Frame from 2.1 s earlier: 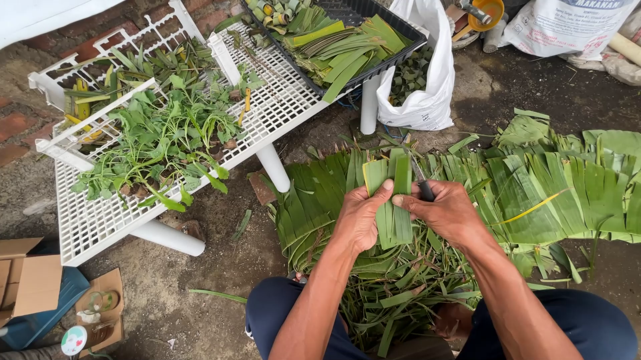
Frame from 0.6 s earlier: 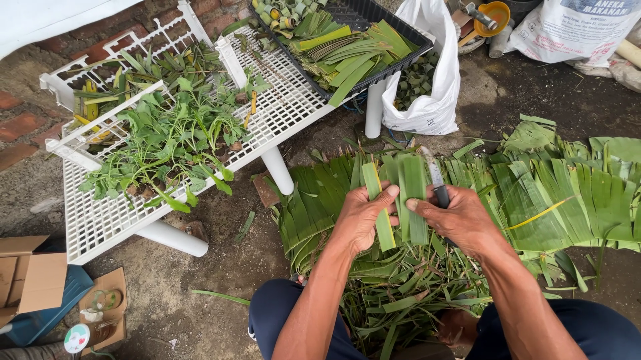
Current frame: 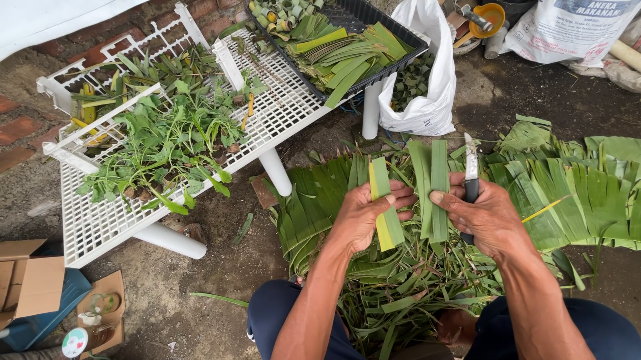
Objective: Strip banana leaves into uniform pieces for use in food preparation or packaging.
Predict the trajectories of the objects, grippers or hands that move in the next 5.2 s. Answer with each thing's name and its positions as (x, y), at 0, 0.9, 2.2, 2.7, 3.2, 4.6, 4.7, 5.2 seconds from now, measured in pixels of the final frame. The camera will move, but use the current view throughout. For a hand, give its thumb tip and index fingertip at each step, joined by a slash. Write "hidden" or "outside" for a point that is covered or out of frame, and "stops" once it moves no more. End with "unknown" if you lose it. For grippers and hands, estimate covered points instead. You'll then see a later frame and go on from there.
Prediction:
black-handled knife: (471, 180) (467, 202) hidden hidden hidden (308, 110) (280, 88) (307, 100)
bunch of cut banana leaf pieces: (385, 203) (375, 193) (360, 53) stops
left hand: (397, 199)/(402, 188) (374, 176)/(382, 174) (348, 40)/(326, 25) (349, 88)/(330, 60) (360, 72)/(346, 39) (330, 192)/(311, 182) (331, 186)/(311, 178) (320, 188)/(302, 183)
right hand: (437, 198)/(446, 181) (444, 205)/(434, 195) unknown

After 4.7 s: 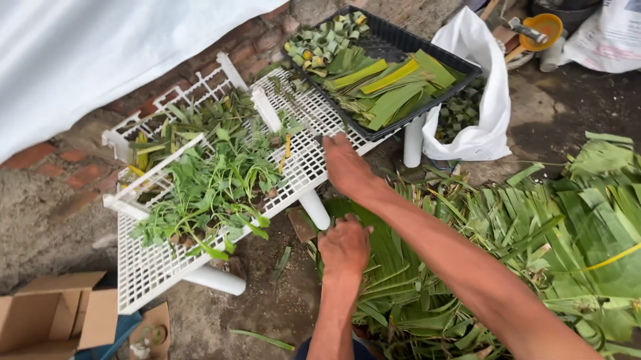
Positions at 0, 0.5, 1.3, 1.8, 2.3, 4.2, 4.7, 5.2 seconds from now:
black-handled knife: (316, 134) (332, 148) stops
long split banana leaf frond: (601, 240) (601, 240) (601, 240) (601, 240) outside outside (519, 327) (489, 315)
left hand: (372, 234)/(351, 224) (361, 239)/(341, 232) (346, 270)/(349, 246) (394, 253)/(383, 234) (347, 262)/(340, 236) (449, 270)/(448, 278) (324, 271)/(319, 250) (319, 282)/(315, 261)
right hand: (332, 164)/(331, 142) (544, 299)/(546, 292) (553, 308)/(554, 300) (496, 285)/(498, 286) (541, 284)/(542, 296) outside/(442, 333) (463, 341)/(472, 314) (476, 317)/(488, 315)

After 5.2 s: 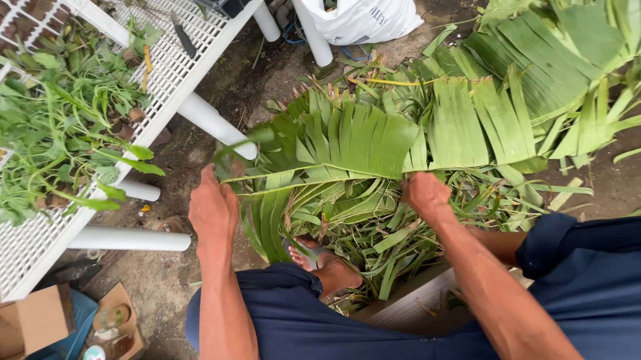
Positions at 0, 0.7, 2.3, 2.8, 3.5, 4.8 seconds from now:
long split banana leaf frond: (376, 150) (363, 152) (394, 157) (446, 146) (380, 156) (375, 150)
left hand: (221, 190)/(211, 171) (210, 211)/(211, 217) (287, 199)/(283, 194) (311, 160)/(333, 151) (281, 173)/(292, 159) (282, 158)/(294, 146)
right hand: (402, 189)/(413, 184) (395, 136)/(402, 134) (449, 177)/(465, 175) (350, 194)/(353, 193) (441, 194)/(440, 190) (445, 198)/(444, 186)

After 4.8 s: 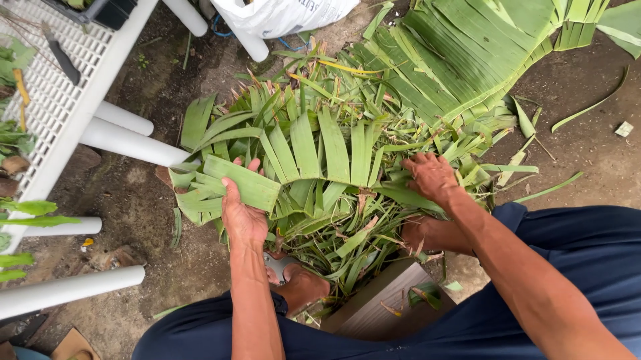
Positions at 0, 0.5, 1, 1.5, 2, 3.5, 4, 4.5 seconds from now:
long split banana leaf frond: (320, 160) (414, 64) (450, 83) (255, 141) (269, 163) (253, 178) stops
left hand: (222, 182)/(236, 164) (265, 111)/(281, 118) (303, 145)/(304, 130) (115, 219)/(112, 212) (199, 213)/(182, 204) (313, 189)/(329, 177) (342, 210)/(334, 193) (344, 206)/(333, 192)

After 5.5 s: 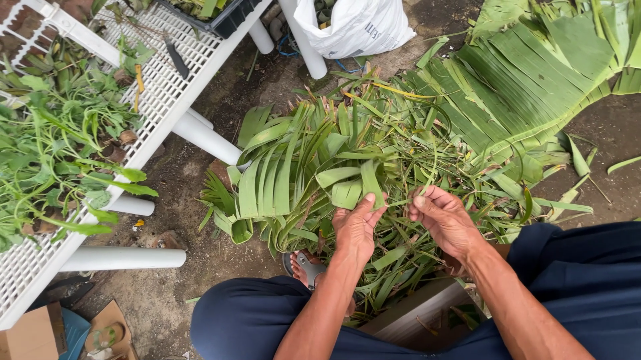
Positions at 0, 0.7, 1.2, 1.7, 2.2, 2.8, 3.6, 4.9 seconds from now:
long split banana leaf frond: (295, 175) (305, 175) (301, 176) (299, 176) (302, 175) (300, 183) (307, 178) (307, 180)
bunch of torn banana leaf strips: hidden (417, 190) (461, 173) (449, 170) (444, 184) (478, 183) (430, 185) (427, 186)
left hand: (375, 200)/(364, 190) (389, 207)/(387, 198) (369, 201)/(369, 193) (391, 214)/(388, 204) (384, 208)/(389, 203) (368, 199)/(382, 203) (376, 203)/(389, 202) (389, 206)/(388, 209)
right hand: (414, 198)/(413, 196) (415, 195)/(418, 196) (462, 168)/(466, 172) (425, 191)/(422, 186) (414, 191)/(418, 189) (483, 164)/(478, 164) (414, 198)/(416, 202) (397, 208)/(402, 205)

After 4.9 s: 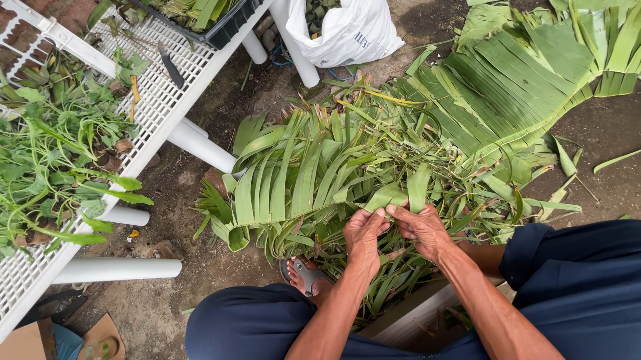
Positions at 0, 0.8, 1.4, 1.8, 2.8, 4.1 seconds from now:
long split banana leaf frond: (301, 185) (305, 189) (304, 189) (302, 190) (301, 190) (310, 194)
bunch of torn banana leaf strips: (418, 188) (414, 210) (413, 210) (413, 210) (490, 181) (477, 183)
left hand: (381, 209)/(380, 212) (382, 225)/(379, 232) (379, 225)/(377, 232) (377, 226)/(377, 233) (368, 228)/(368, 232) (397, 231)/(396, 227)
right hand: (389, 210)/(393, 207) (393, 227)/(398, 231) (389, 229)/(396, 229) (388, 228)/(397, 229) (466, 170)/(469, 178) (467, 172)/(466, 184)

